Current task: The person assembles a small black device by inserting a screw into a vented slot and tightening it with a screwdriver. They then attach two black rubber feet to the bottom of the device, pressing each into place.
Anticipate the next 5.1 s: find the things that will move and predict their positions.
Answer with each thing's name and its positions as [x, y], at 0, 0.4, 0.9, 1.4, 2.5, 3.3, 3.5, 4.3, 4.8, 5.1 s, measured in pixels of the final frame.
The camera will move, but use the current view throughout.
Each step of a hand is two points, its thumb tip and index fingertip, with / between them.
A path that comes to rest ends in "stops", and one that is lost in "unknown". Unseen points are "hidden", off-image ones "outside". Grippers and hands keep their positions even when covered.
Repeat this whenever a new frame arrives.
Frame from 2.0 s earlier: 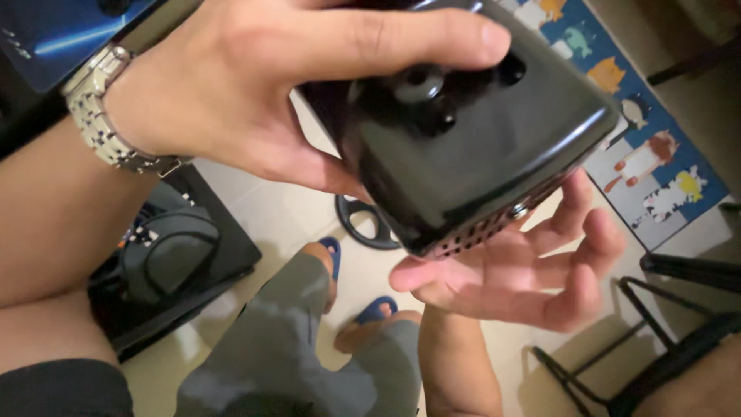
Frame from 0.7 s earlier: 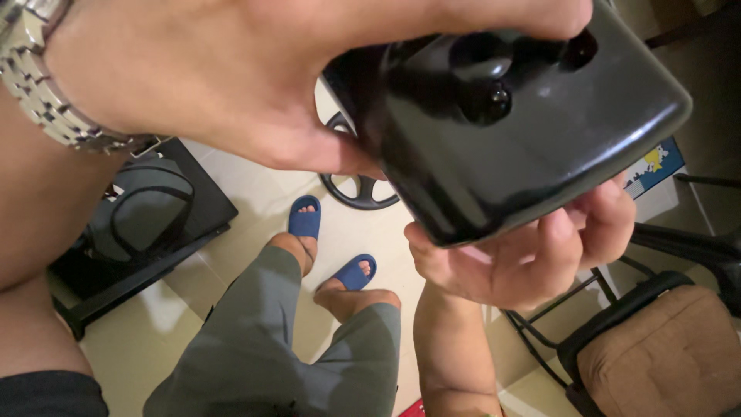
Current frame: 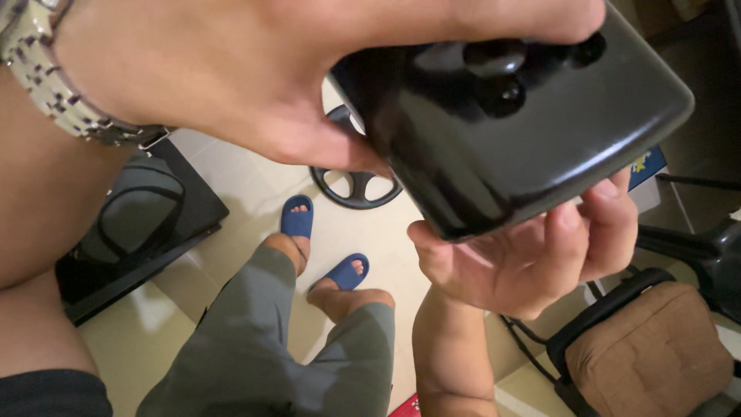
black fan motor housing: [512, 110] [514, 114] [465, 112] [453, 111] [435, 165] [435, 165] [435, 165] [452, 196] [468, 204] [474, 202]
blue-handled screwdriver: hidden hidden hidden hidden hidden [212, 207] [340, 305] [558, 378] [565, 381] [567, 382]
small silver screw: hidden [548, 214] [516, 193] [521, 177] hidden hidden hidden [457, 230] [464, 233] [469, 231]
left hand: [390, 153]/[545, 17] [383, 142]/[506, 28] [381, 154]/[476, 61] [365, 157]/[477, 62] outside [204, 228]/[203, 200] [300, 305]/[300, 270] [325, 182]/[303, 48] [360, 168]/[308, 46] [366, 167]/[312, 50]
right hand: [419, 233]/[570, 210] [408, 234]/[571, 230] [505, 191]/[519, 189] [495, 189]/[516, 184] [276, 307]/[284, 285] [204, 238]/[199, 184] [282, 313]/[287, 266] outside outside outside

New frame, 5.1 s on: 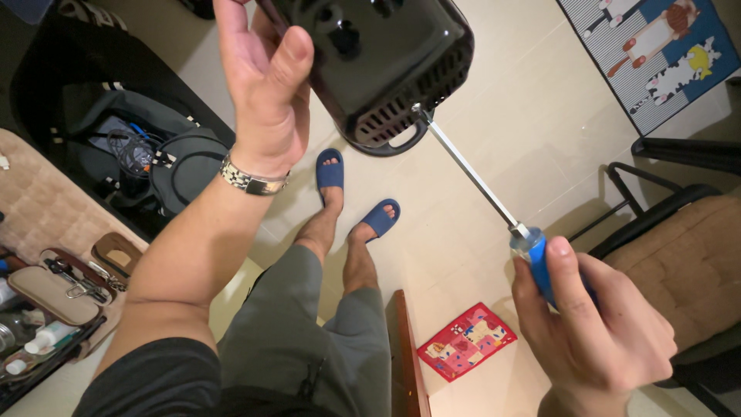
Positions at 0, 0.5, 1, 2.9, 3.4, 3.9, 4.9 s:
black fan motor housing: [376, 52] [379, 49] [384, 52] [400, 65] [406, 68] [411, 71] [430, 77]
blue-handled screwdriver: [508, 219] [515, 221] [531, 234] [614, 241] [621, 234] [630, 235] [659, 248]
small silver screw: [417, 108] [424, 106] [430, 113] [472, 100] [472, 85] [478, 90] [497, 104]
left hand: [304, 47]/outside [310, 45]/outside [314, 48]/outside [330, 41]/[313, 26] unknown
right hand: [532, 251]/[557, 237] [546, 257]/[564, 240] [563, 271]/[579, 252] [611, 313]/[648, 283] [605, 306]/[645, 275] [602, 303]/[643, 270] [602, 309]/[650, 274]

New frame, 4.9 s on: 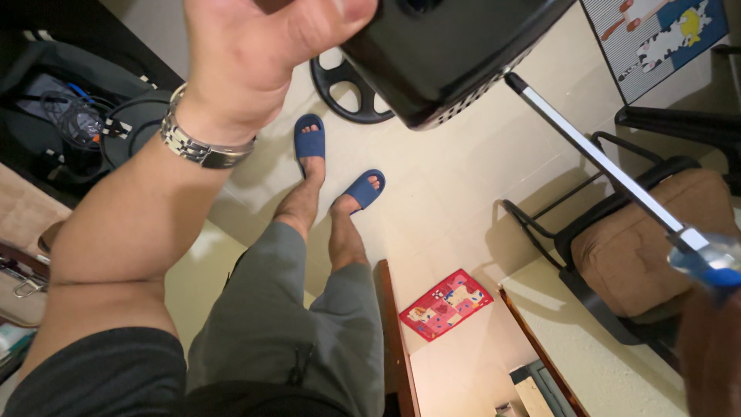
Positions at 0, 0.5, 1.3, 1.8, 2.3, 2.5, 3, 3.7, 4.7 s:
black fan motor housing: [449, 37] [450, 43] [433, 44] [443, 52] [402, 44] [378, 31] outside stops
blue-handled screwdriver: [671, 226] [657, 236] [647, 223] [640, 245] [576, 222] [564, 189] [534, 192] [520, 170] [526, 187]
small silver screw: [505, 72] [498, 73] [489, 74] [479, 99] [448, 86] hidden hidden hidden hidden
left hand: [350, 6]/[332, 21] [349, 12]/[337, 20] [329, 9]/[312, 18] [332, 13]/[319, 17] [313, 24]/outside [315, 19]/outside outside [329, 11]/outside [332, 11]/outside
right hand: [610, 287]/[661, 252] [611, 293]/[662, 257] [603, 295]/[653, 259] [604, 301]/[655, 265] [595, 277]/[633, 244] [609, 221]/[626, 204] [555, 236]/[598, 220] [544, 215]/[566, 184] [559, 228]/[584, 204]

